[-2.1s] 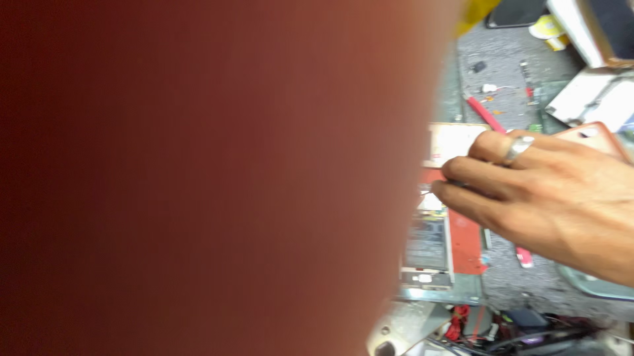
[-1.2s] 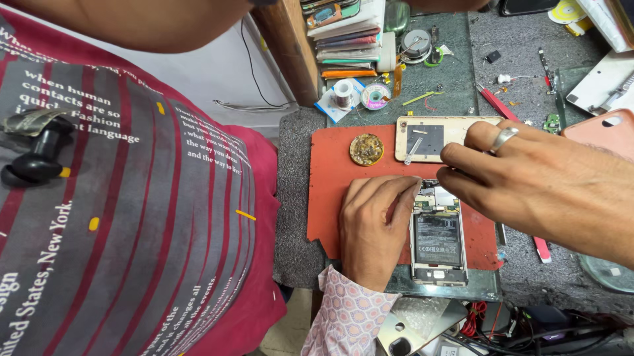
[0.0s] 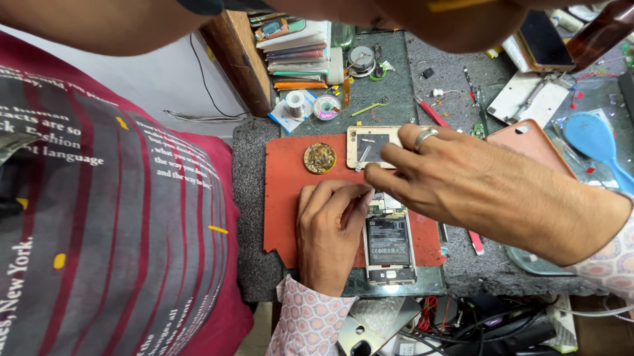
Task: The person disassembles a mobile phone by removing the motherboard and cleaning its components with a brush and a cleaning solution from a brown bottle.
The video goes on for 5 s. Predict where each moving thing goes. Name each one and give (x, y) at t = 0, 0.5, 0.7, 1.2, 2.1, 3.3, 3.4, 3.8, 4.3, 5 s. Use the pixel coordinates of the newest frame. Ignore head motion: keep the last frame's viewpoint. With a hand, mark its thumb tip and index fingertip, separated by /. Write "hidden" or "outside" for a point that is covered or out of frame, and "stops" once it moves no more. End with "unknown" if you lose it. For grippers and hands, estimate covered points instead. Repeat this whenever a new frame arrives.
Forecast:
left hand: (366, 198)/(362, 188) (366, 195)/(365, 184) (371, 194)/(369, 185) (365, 192)/(364, 183) (370, 194)/(366, 182) (360, 190)/(359, 183) (360, 190)/(359, 183) (353, 196)/(353, 183) (359, 194)/(359, 181) (360, 193)/(357, 179)
right hand: (414, 191)/(373, 169) (420, 191)/(383, 166) (424, 195)/(389, 168) (412, 195)/(390, 173) (437, 195)/(409, 173) (415, 207)/(391, 187) (413, 207)/(395, 190) (395, 194)/(362, 177) (397, 199)/(373, 176) (400, 194)/(386, 174)

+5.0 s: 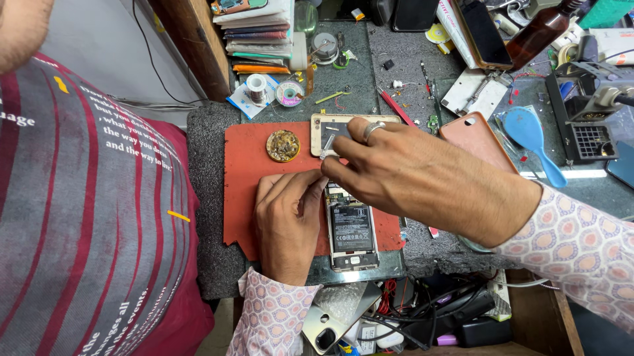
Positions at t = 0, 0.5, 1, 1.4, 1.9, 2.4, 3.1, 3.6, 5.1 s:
right hand: (358, 183)/(344, 164) (360, 189)/(333, 171) (375, 185)/(350, 166) (371, 186)/(342, 167) (365, 193)/(340, 176) (358, 198)/(332, 180) (338, 181)/(323, 162) (334, 190)/(311, 169) (361, 180)/(335, 160)

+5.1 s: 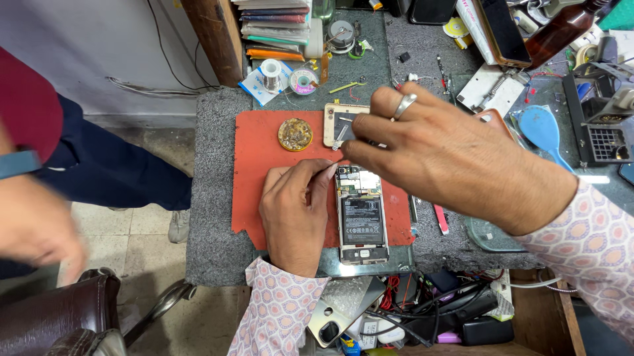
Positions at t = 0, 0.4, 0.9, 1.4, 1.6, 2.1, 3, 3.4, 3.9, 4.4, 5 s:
right hand: (383, 172)/(356, 150) (378, 170)/(346, 152) (372, 169)/(340, 153) (362, 169)/(347, 153) (350, 172)/(337, 156) (349, 167)/(326, 149) (351, 174)/(348, 158) (345, 173)/(339, 156) (352, 162)/(351, 144) (362, 168)/(338, 148) (362, 171)/(347, 148)

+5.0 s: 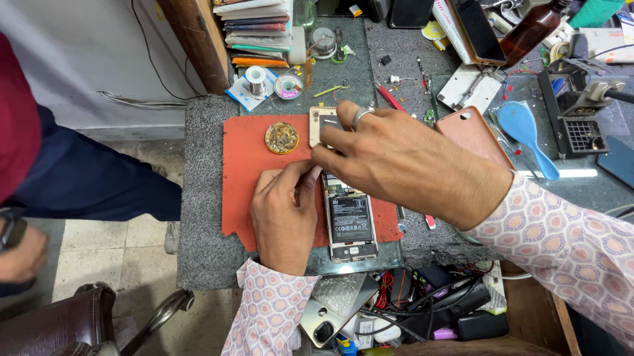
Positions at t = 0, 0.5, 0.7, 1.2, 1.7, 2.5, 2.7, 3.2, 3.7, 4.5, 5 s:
small silver screwdriver: hidden (332, 163) (332, 162) (402, 164) (423, 159) (415, 152) (414, 150) (410, 154) (413, 154) (447, 153) (438, 146)
small metal shield plate: hidden hidden hidden (332, 172) (332, 172) (344, 167) (346, 167) (348, 162) (344, 144) (336, 113) (336, 113)
left hand: (316, 172)/(312, 166) (319, 171)/(313, 166) (321, 171)/(314, 165) (306, 168)/(306, 160) (343, 136)/(339, 128) (325, 180)/(338, 152) (325, 177)/(342, 147) (335, 176)/(345, 141) (332, 149)/(333, 120) (318, 215)/(314, 181) (316, 260)/(303, 222)
right hand: (341, 170)/(326, 149) (373, 167)/(345, 152) (371, 163)/(339, 153) (397, 175)/(399, 161) (407, 180)/(412, 168) (400, 185)/(398, 172) (395, 184)/(397, 171) (386, 188)/(386, 170) (388, 186)/(386, 169) (422, 178)/(431, 163) (346, 265)/(362, 210)

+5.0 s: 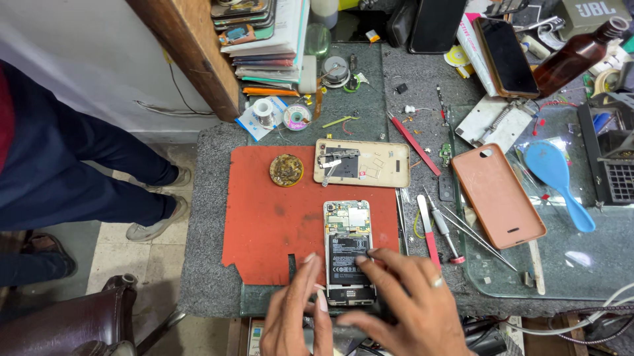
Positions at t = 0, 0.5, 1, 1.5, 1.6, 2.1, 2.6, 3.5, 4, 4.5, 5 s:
opened phone body with black battery: (349, 252) (351, 248) (351, 254) (354, 258) (355, 259) (359, 260) (362, 259) stops
green phone motherboard: (347, 218) (347, 218) (347, 218) (347, 218) (347, 218) (347, 218) (347, 218) (347, 218) (347, 218) (363, 231) (364, 232)
left hand: (317, 301)/(306, 260) (319, 288)/(305, 244) (349, 264)/(340, 224) (349, 269)/(339, 222) (349, 270)/(341, 223) stops
right hand: (345, 315)/(365, 258) (352, 304)/(374, 263) (403, 255)/(406, 244) (383, 247)/(386, 231) (382, 246)/(385, 232) (381, 250)/(390, 234) (399, 237)/(405, 227) (359, 257)/(353, 238) (378, 251)/(403, 206) (375, 258)/(392, 208) (377, 258)/(393, 212)

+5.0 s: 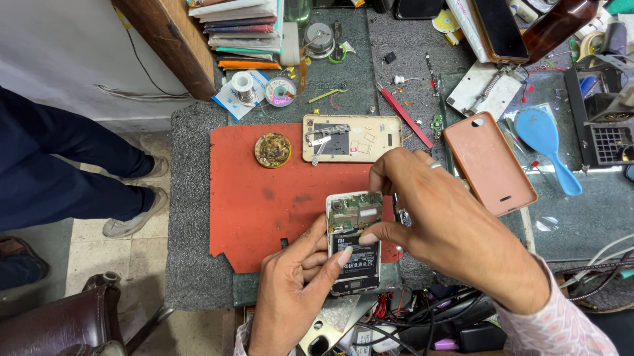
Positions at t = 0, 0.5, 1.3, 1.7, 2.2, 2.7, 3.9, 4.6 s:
opened phone body with black battery: (354, 243) (351, 240) (351, 243) (325, 227) (334, 140) (332, 129) (320, 136) (320, 136)
green phone motherboard: (355, 212) (354, 212) (371, 202) (406, 199) (382, 221) (374, 224) (364, 221) (363, 225)
left hand: (343, 254)/(331, 208) (343, 250)/(331, 206) (346, 252)/(332, 205) (318, 236)/(308, 188) (320, 139)/(315, 91) (317, 129)/(320, 91) (356, 231)/(342, 174) (358, 232)/(342, 172)
right hand: (369, 238)/(385, 189) (376, 216)/(383, 198) (395, 212)/(402, 203) (427, 207)/(434, 186) (404, 230)/(413, 207) (401, 229)/(401, 210) (389, 234)/(386, 208) (390, 239)/(385, 214)

